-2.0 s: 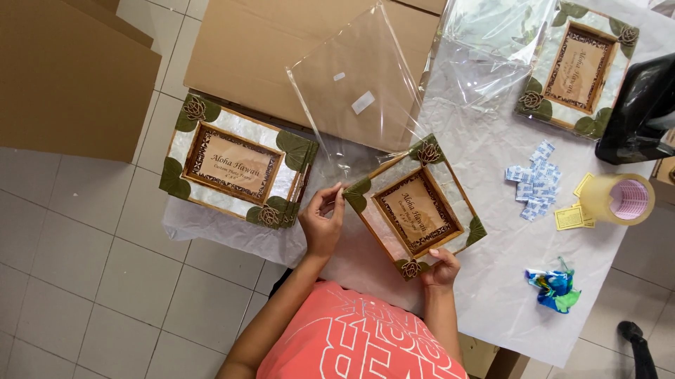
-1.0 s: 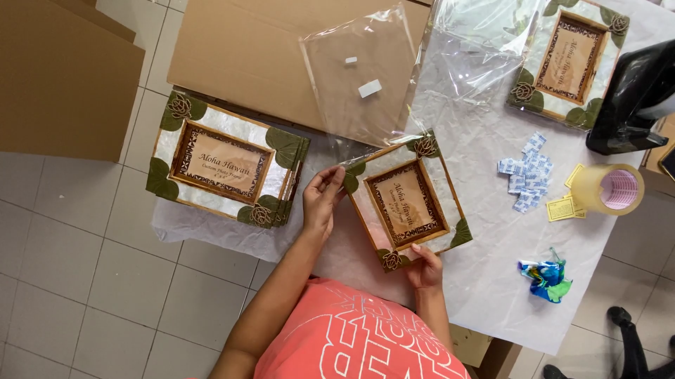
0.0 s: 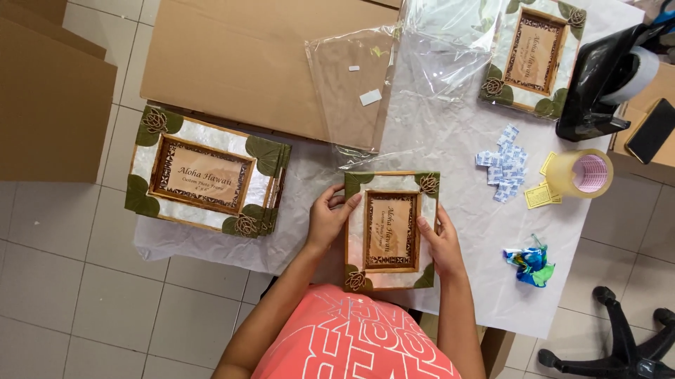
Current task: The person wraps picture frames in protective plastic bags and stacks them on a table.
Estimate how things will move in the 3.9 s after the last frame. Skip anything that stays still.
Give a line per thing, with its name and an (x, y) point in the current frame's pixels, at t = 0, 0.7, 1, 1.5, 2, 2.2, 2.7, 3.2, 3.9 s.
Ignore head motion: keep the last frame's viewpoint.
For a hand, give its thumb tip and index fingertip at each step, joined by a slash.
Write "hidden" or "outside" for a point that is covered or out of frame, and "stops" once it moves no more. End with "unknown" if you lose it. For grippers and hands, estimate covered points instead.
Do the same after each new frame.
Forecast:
picture frame with green leaf corners: (391, 231) (397, 234) (401, 233) (394, 225) (391, 221) (391, 222) (383, 219) (386, 215) (377, 220)
clear plastic bag: (359, 97) (358, 97) (360, 95) (369, 96) (362, 90) (366, 98) (374, 106) (370, 104) (381, 105)
left hand: (359, 194)/(348, 182) (347, 180)/(342, 167) (359, 164)/(362, 152) (359, 162)/(361, 154) (364, 165)/(367, 154) (367, 168)/(370, 157) (373, 177)/(377, 166) (346, 153)/(324, 155) (363, 162)/(357, 157)
right hand: (419, 216)/(429, 197) (427, 236)/(445, 209) (431, 239)/(449, 213) (424, 230)/(444, 205) (420, 226)/(441, 201) (417, 232)/(427, 205) (413, 224)/(401, 214) (417, 219)/(404, 211) (405, 218)/(393, 212)

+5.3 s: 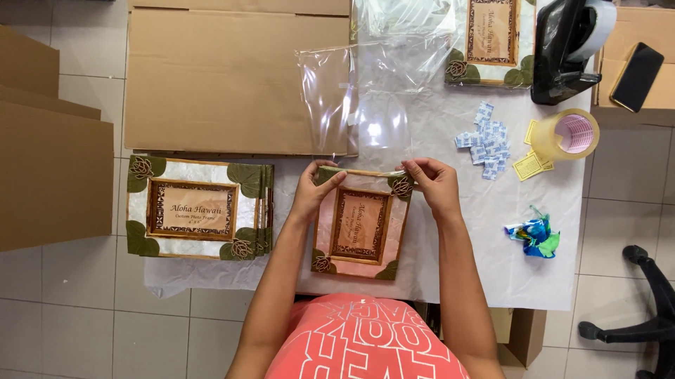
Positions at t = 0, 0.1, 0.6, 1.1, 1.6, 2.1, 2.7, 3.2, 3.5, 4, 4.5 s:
clear plastic bag: (355, 107) (356, 108) (348, 110) (341, 109) (337, 110) (333, 110) (331, 112) (321, 111) (321, 112) (319, 109) (313, 110)
left hand: (347, 174)/(336, 163) (347, 174)/(337, 164) (348, 171)/(337, 163) (337, 168)/(309, 164) (414, 161)/(412, 156) (397, 162)/(396, 158) (398, 166)/(398, 163) (390, 164)/(385, 161) (390, 163)/(388, 161) (405, 156)/(404, 150) (355, 176)/(355, 154)
right hand: (402, 160)/(403, 160) (404, 161)/(404, 161) (402, 186)/(400, 178) (400, 186)/(400, 174) (398, 182)/(396, 174) (394, 182)/(392, 173) (392, 183)/(389, 174) (388, 183)/(386, 173) (388, 184)/(386, 172) (384, 182)/(384, 172) (380, 185)/(383, 172)

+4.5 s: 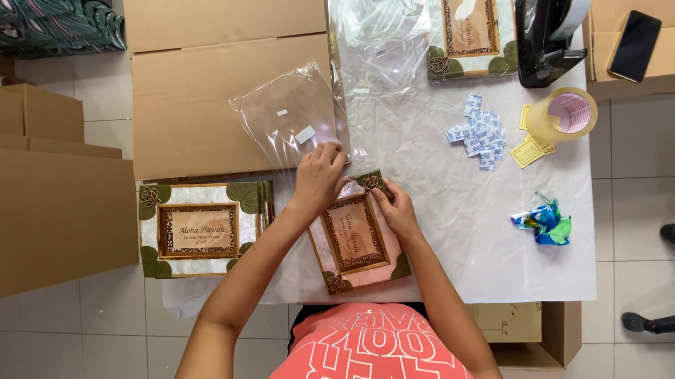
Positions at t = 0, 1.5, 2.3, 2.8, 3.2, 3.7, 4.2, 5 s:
picture frame with green leaf corners: (354, 234) (353, 232) (375, 231) (370, 228) (367, 221) (362, 220) stops
clear plastic bag: (298, 123) (298, 122) (300, 119) (306, 123) (327, 117) stops
left hand: (348, 181)/(344, 160) (354, 166)/(361, 161) (346, 154)/(356, 146) (351, 172)/(360, 170) (292, 179)/(282, 176) (318, 199)/(313, 186) (314, 193)/(310, 181) (323, 193)/(319, 184)
right hand: (373, 187)/(376, 175) (364, 188)/(377, 155) (386, 183)/(389, 166) (370, 178)/(373, 140) (382, 174)/(384, 144) (382, 175)/(387, 146) (370, 173)/(380, 143) (380, 170)/(385, 144)

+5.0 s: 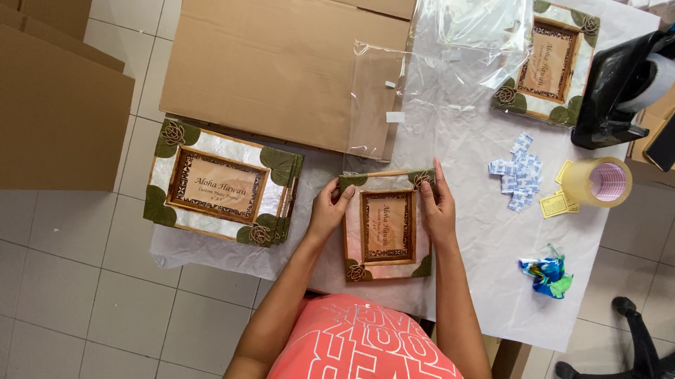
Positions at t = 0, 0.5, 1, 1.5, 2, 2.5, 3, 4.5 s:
picture frame with green leaf corners: (387, 225) (387, 227) (393, 228) (394, 227) (398, 232) (396, 229) (399, 234) (422, 235)
clear plastic bag: (392, 111) (394, 108) (399, 111) (402, 107) (404, 113) (408, 111) (415, 118) (419, 120)
left hand: (355, 186)/(352, 175) (353, 185)/(352, 177) (359, 187)/(357, 180) (364, 183)/(358, 175) (370, 187)/(370, 184) (369, 187)/(363, 178) (367, 191)/(362, 177) (373, 162)/(380, 152)
right hand: (425, 183)/(438, 158) (436, 251)/(465, 242) (426, 254)/(451, 241) (363, 182)/(341, 165) (360, 168)/(354, 170) (412, 202)/(423, 177) (439, 229)/(442, 221) (437, 201)/(469, 181)

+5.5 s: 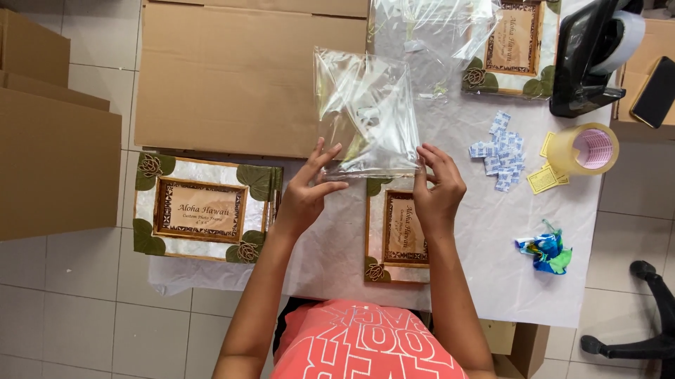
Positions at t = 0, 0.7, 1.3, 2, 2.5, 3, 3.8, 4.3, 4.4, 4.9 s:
picture frame with green leaf corners: (408, 230) (408, 230) (403, 224) (402, 225) (409, 224) (431, 242) (431, 230) (418, 217) (413, 216) (412, 210)
clear plastic bag: (367, 114) (362, 107) (375, 111) (378, 110) (382, 105) (387, 101) (394, 113) (391, 109) (391, 108) (384, 103)
left hand: (327, 175)/(346, 185) (328, 170)/(345, 161) (340, 173)/(356, 159) (346, 171)/(361, 159) (345, 171)/(361, 155) (353, 167)/(367, 152) (360, 180)/(378, 169) (366, 180)/(382, 162) (365, 179)/(380, 162) (356, 177)/(371, 167)
right hand: (421, 162)/(419, 148) (441, 251)/(466, 243) (417, 264)/(447, 265) (408, 264)/(442, 267) (421, 265)/(440, 268) (482, 264)/(482, 256) (480, 220)/(468, 227) (449, 246)/(440, 231) (441, 255)/(433, 241) (436, 257)/(428, 240)

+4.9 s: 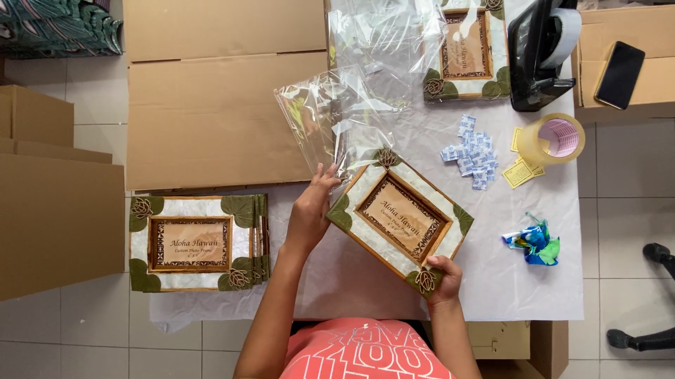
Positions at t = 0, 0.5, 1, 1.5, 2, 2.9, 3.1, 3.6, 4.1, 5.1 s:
picture frame with green leaf corners: (401, 219) (401, 217) (397, 213) (398, 210) (401, 210) (425, 206) (427, 206) (428, 202) (422, 200) (416, 196)
clear plastic bag: (333, 123) (331, 123) (323, 117) (318, 110) (323, 106) (421, 82) (421, 82) (419, 88) (390, 90) (366, 95)
left hand: (331, 194)/(343, 182) (327, 196)/(345, 185) (325, 198)/(337, 184) (322, 194)/(324, 194) (324, 200)/(328, 195) (354, 145)/(356, 129) (382, 125)/(396, 97) (373, 140)/(376, 129) (358, 164)/(359, 153) (349, 172)/(348, 167)
right hand: (431, 263)/(422, 248) (429, 261)/(421, 246) (424, 258)/(416, 244) (423, 260)/(417, 247) (426, 259)/(417, 243) (440, 244)/(430, 236) (442, 246)/(433, 240) (440, 244)/(436, 235) (437, 240)/(433, 230) (430, 234)/(426, 222)

